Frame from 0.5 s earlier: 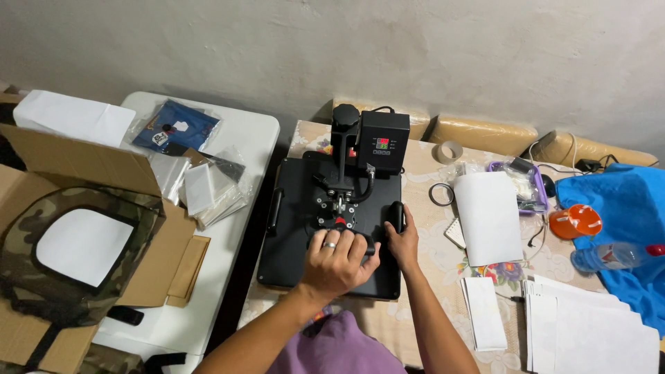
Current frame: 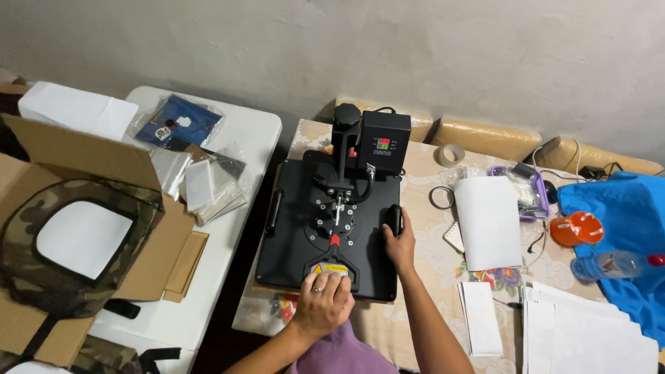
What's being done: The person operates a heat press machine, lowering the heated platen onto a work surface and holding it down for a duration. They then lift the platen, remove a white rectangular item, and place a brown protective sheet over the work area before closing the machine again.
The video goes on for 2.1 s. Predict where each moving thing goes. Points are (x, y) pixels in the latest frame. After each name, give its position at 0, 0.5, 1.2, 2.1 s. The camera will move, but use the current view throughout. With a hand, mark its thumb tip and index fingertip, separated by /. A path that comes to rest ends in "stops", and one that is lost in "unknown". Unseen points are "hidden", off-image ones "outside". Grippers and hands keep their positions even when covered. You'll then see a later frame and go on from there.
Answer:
left hand: (346, 287)/(345, 279) (364, 287)/(345, 288) (365, 284)/(343, 289) (365, 281)/(344, 286)

